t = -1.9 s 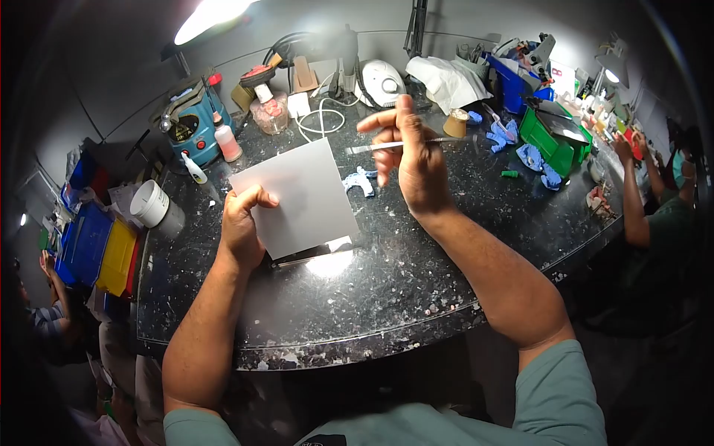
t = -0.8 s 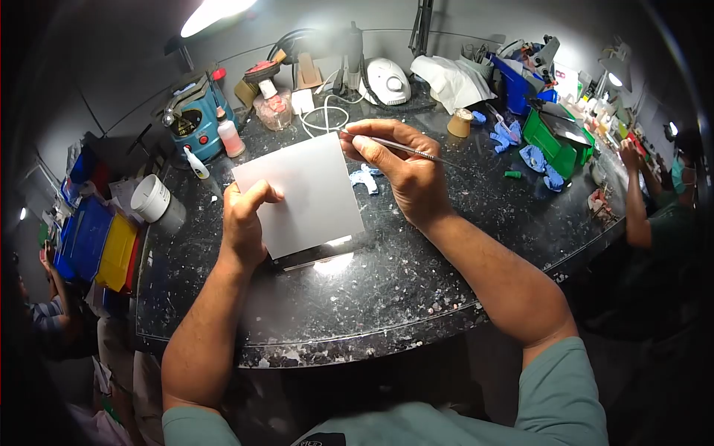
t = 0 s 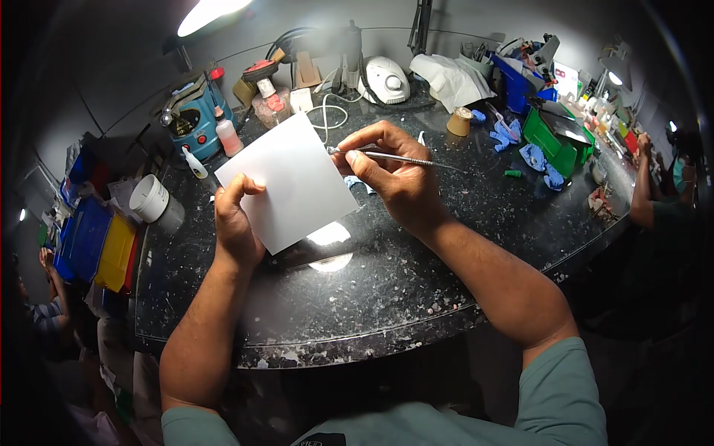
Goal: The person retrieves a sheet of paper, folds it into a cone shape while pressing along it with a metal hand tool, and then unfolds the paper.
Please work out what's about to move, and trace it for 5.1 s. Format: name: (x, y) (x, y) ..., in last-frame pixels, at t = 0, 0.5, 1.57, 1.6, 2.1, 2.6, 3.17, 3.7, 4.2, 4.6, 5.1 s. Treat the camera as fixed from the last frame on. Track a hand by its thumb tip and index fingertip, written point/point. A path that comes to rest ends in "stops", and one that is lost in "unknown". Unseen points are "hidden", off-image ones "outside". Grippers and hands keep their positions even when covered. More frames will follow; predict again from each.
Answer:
white translucent square sheet: (289, 182) hidden (288, 181) (287, 181) (288, 182) (287, 182) (285, 182) (286, 182) (284, 184) (282, 186) (281, 198)
thin metal hand tool: (397, 158) (397, 158) (397, 160) (396, 161) (395, 160) (394, 160) (390, 160) (393, 160) (388, 156) (376, 161) (366, 177)
right hand: (351, 155)/(346, 150) (350, 156)/(345, 149) (349, 157)/(344, 154) (350, 157)/(345, 154) (351, 157)/(347, 150) (348, 158)/(344, 154) (340, 163)/(333, 159) (348, 159)/(344, 151) (341, 160)/(344, 156) (338, 169)/(334, 162) (324, 193)/(319, 186)

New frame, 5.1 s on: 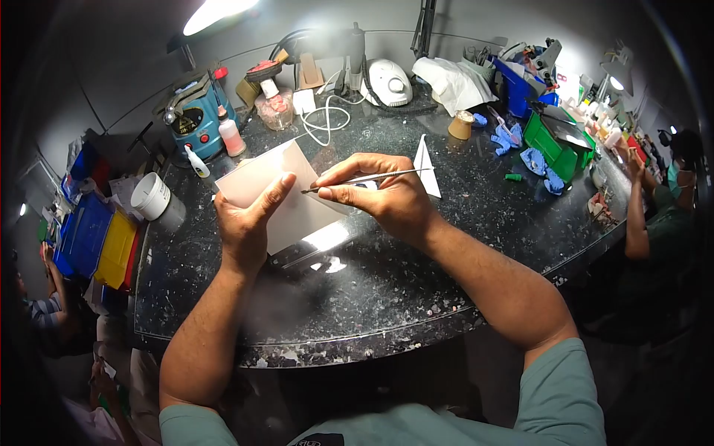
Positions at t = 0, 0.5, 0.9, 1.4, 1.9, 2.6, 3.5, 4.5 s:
white translucent square sheet: (283, 198) (285, 199) (276, 194) (274, 187) stops
thin metal hand tool: (368, 178) (364, 180) (370, 163) (367, 166) (373, 164) (351, 194) (362, 164) (354, 174)
left hand: (288, 179)/(284, 181) (286, 174)/(286, 170) (246, 156)/(267, 153) (214, 159)/(258, 145) (245, 161)/(257, 155) (237, 162)/(260, 152) (233, 163)/(256, 152) (231, 164)/(256, 153)
right hand: (327, 194)/(322, 186) (321, 198)/(321, 190) (334, 177)/(333, 171) (336, 169)/(333, 164) (342, 167)/(341, 165) (316, 211)/(314, 207) (337, 168)/(333, 173) (325, 182)/(319, 177)

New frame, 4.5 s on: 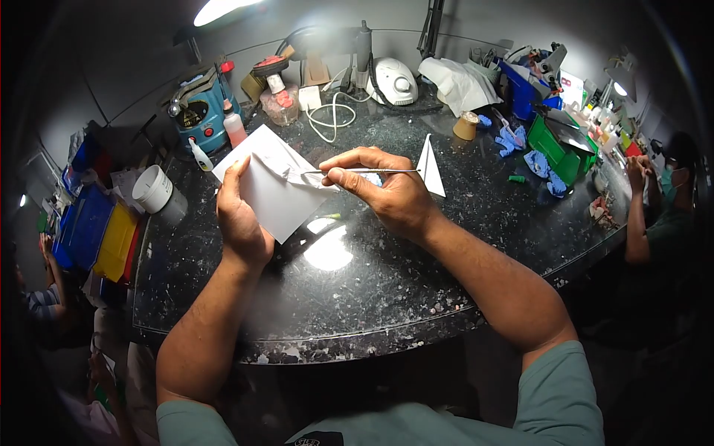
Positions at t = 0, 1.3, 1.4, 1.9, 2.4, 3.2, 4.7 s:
white translucent square sheet: (274, 184) (298, 198) (299, 198) (294, 196) (292, 194) (303, 205) (292, 198)
thin metal hand tool: (361, 171) (366, 184) (366, 185) (365, 184) (369, 186) (362, 183) (371, 181)
left hand: (238, 158)/(263, 147) (289, 175)/(299, 172) (288, 175)/(299, 173) (280, 171)/(293, 170) (288, 167)/(294, 164) (300, 185)/(305, 174) (278, 162)/(289, 163)
right hand: (333, 177)/(326, 172) (333, 188)/(329, 177) (332, 188)/(328, 176) (333, 189)/(329, 177) (335, 190)/(334, 180) (334, 193)/(328, 183) (334, 187)/(334, 177)

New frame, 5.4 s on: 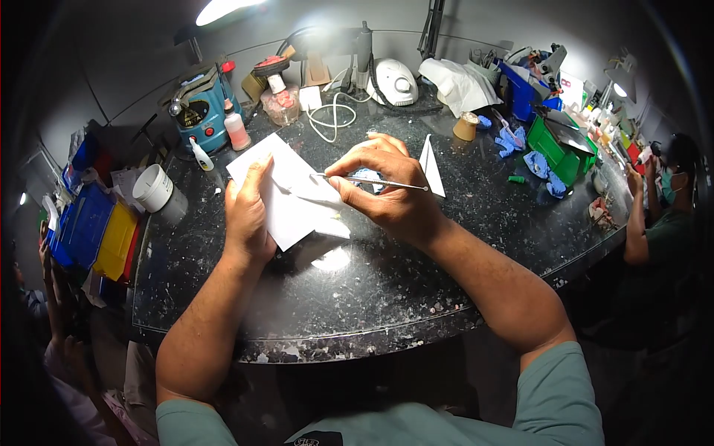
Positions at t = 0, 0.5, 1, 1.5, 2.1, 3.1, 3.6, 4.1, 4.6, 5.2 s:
white translucent square sheet: (284, 192) (288, 192) (298, 196) (289, 193) (278, 181) (299, 165) (302, 175) (296, 165) (339, 207) (339, 196)
thin metal hand tool: (371, 182) (376, 182) (367, 188) (363, 188) (362, 191) (377, 170) (376, 167) (372, 176) (375, 166) (387, 159)
left hand: (270, 156)/(281, 156) (291, 173)/(292, 167) (293, 182)/(299, 170) (279, 175)/(286, 172) (262, 162)/(271, 157) (307, 171)/(314, 159) (258, 150)/(300, 135) (261, 150)/(283, 139) (311, 179)/(331, 166) (288, 164)/(307, 164)
right hand: (337, 189)/(338, 179) (337, 187)/(340, 176) (332, 190)/(331, 179) (331, 192)/(331, 183) (332, 190)/(334, 184) (357, 171)/(358, 168) (359, 171)/(353, 169) (352, 180)/(347, 177) (348, 173)/(350, 158) (357, 161)/(363, 155)

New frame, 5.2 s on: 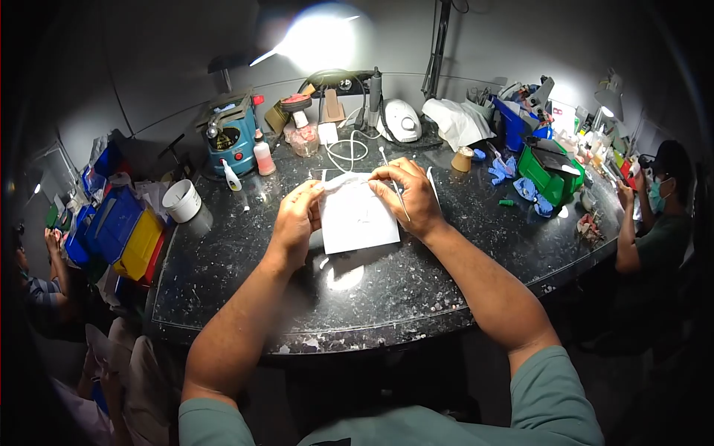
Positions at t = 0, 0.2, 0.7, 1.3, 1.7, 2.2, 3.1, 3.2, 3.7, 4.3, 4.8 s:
white translucent square sheet: (357, 214) (354, 210) (343, 212) (341, 219) (360, 233) (342, 219) (345, 222) (343, 223) (337, 215) stops
thin metal hand tool: (395, 185) (396, 184) (389, 188) (390, 191) (385, 196) (382, 202) (387, 194) (387, 194) (387, 192) (394, 188) (396, 186)
left hand: (317, 186)/(332, 187) (312, 183)/(327, 184) (301, 181)/(317, 180) (316, 183)/(340, 179) (333, 190)/(357, 188) (302, 174)/(322, 170) (303, 174)/(327, 172) (303, 174)/(327, 173) (293, 171)/(310, 171) (296, 173)/(311, 174) (299, 174)/(312, 176)
right hand: (372, 186)/(376, 182) (372, 186)/(373, 173) (363, 199)/(367, 178) (365, 194)/(367, 183) (361, 199)/(360, 183) (361, 202)/(361, 191) (365, 200)/(365, 187) (364, 199)/(366, 189) (367, 194)/(368, 185) (372, 185)/(373, 177) (374, 184)/(375, 177)

